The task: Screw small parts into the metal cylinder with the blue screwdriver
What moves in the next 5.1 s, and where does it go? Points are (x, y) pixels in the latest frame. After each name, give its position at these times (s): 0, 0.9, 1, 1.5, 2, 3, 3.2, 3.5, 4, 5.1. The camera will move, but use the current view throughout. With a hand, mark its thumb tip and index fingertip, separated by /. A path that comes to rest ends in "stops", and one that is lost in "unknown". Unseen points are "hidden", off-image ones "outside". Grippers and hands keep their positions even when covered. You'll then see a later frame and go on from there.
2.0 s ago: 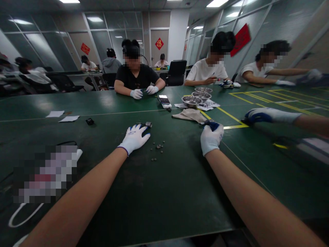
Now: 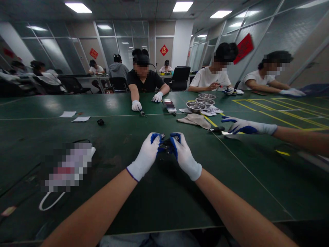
dark metal cylinder with shaft: (174, 140) (184, 141) (183, 140) (182, 137) (179, 141) (186, 134) (187, 133) (185, 134) (184, 135) (174, 145)
small black end cap: (161, 139) (157, 119) (157, 115) (147, 110) hidden hidden hidden hidden hidden hidden
small metal gear part: hidden hidden hidden hidden (143, 116) (164, 134) (168, 138) (168, 138) hidden hidden
left hand: (161, 134)/(162, 136) (154, 120)/(153, 121) (148, 123)/(149, 123) (140, 128)/(135, 123) (148, 119)/(139, 115) (158, 137)/(161, 132) (161, 140)/(166, 135) (162, 124)/(170, 127) (171, 130)/(175, 140) (155, 145)/(155, 138)
right hand: (172, 136)/(172, 136) (183, 137)/(182, 136) (180, 137)/(182, 134) (177, 133)/(181, 131) (175, 138)/(177, 136) (181, 132)/(184, 130) (182, 132)/(185, 129) (181, 132)/(183, 129) (181, 132)/(183, 130) (166, 145)/(169, 141)

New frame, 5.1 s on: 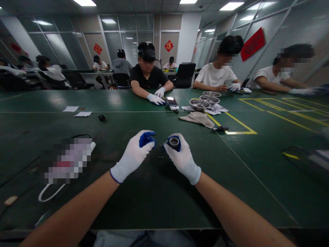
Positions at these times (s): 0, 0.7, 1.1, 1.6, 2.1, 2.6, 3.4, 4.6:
dark metal cylinder with shaft: (174, 143) (168, 155) (167, 154) (166, 153) (166, 154) (172, 143) (165, 152) (168, 148)
left hand: (154, 143)/(155, 136) (168, 155)/(166, 159) (165, 153)/(165, 155) (165, 154)/(163, 149) (165, 151)/(163, 148) (168, 151)/(173, 146) (163, 160)/(167, 156) (164, 157)/(170, 148)
right hand: (165, 143)/(168, 139) (157, 156)/(160, 155) (158, 153)/(160, 154) (161, 155)/(161, 153) (159, 153)/(161, 153) (166, 145)/(167, 142) (161, 154)/(160, 154) (162, 150)/(163, 148)

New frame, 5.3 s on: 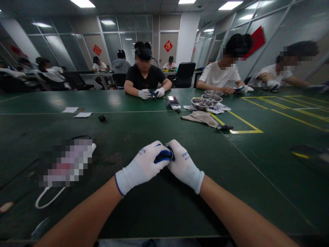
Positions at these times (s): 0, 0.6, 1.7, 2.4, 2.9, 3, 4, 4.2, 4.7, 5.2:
dark metal cylinder with shaft: (170, 154) (171, 152) (170, 156) (180, 146) (178, 146) (177, 147) (170, 155) (169, 154) (172, 149) (174, 148)
left hand: (168, 160)/(172, 158) (165, 154)/(169, 151) (168, 158)/(168, 163) (161, 159)/(162, 155) (157, 147)/(159, 145) (156, 145)/(158, 141) (168, 155)/(167, 157) (167, 153)/(165, 154) (169, 159)/(175, 151) (146, 155)/(147, 153)
right hand: (165, 154)/(164, 154) (163, 154)/(165, 151) (160, 159)/(163, 158) (169, 145)/(173, 146) (168, 146)/(172, 147) (167, 147)/(170, 148) (160, 157)/(161, 155) (160, 155)/(161, 153) (163, 151)/(165, 148) (165, 149)/(166, 147)

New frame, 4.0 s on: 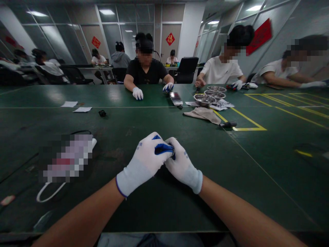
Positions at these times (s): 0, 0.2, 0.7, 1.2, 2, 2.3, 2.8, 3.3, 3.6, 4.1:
dark metal cylinder with shaft: (172, 151) (170, 150) (172, 145) (180, 144) (171, 147) (172, 147) (177, 149) (173, 154) (171, 153) (165, 149)
left hand: (170, 151)/(169, 153) (169, 149)/(167, 150) (171, 155)/(177, 147) (147, 151)/(148, 149) (166, 145)/(166, 142) (166, 146)/(167, 141) (167, 151)/(169, 150) (171, 153)/(169, 157) (170, 152)/(168, 155) (166, 146)/(166, 140)
right hand: (162, 153)/(163, 151) (161, 151)/(163, 149) (165, 147)/(167, 144) (166, 145)/(168, 143) (164, 150)/(167, 147) (165, 149)/(167, 147) (163, 152)/(167, 151) (161, 156)/(166, 156) (161, 156)/(165, 156) (164, 152)/(165, 147)

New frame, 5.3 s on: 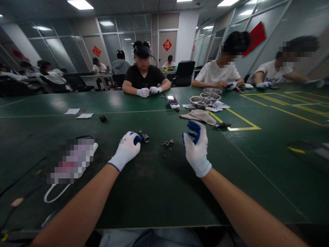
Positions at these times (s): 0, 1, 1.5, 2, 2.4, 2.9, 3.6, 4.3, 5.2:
dark metal cylinder with shaft: (145, 137) (159, 129) (164, 109) stops
dark metal cylinder with shaft: (223, 126) (223, 126) (223, 123) (223, 121) (177, 132) (173, 138) (179, 136) (181, 135) (185, 133)
small black end cap: hidden hidden hidden hidden hidden (157, 141) (151, 140) (149, 134) (143, 117)
left hand: (138, 142)/(140, 139) (145, 141)/(147, 135) (146, 142)/(149, 137) (147, 142)/(149, 137) (159, 146)/(159, 134) (163, 145)/(164, 150) (157, 135)/(159, 147) (153, 133)/(151, 132) (156, 122)/(156, 120)
right hand: (185, 133)/(190, 123) (196, 129)/(201, 124) unknown

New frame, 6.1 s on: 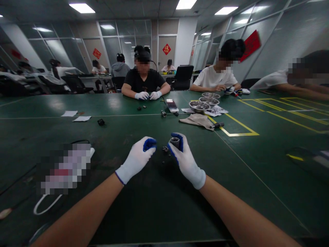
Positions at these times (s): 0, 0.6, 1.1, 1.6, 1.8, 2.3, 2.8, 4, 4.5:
dark metal cylinder with shaft: (175, 143) (169, 151) (167, 157) (166, 155) (166, 154) (171, 152) (176, 148) (172, 155) (171, 158)
left hand: (156, 148)/(157, 143) (162, 154)/(166, 150) (166, 159)/(165, 161) (165, 158)/(163, 156) (165, 158)/(164, 156) (162, 149)/(160, 145) (163, 161)/(164, 159) (167, 156)/(168, 155) (170, 160)/(170, 162)
right hand: (168, 143)/(171, 136) (162, 155)/(163, 151) (159, 161)/(160, 158) (162, 158)/(161, 156) (162, 159)/(161, 155) (164, 153)/(166, 151) (167, 148)/(170, 147) (164, 158)/(167, 155) (162, 161)/(165, 159)

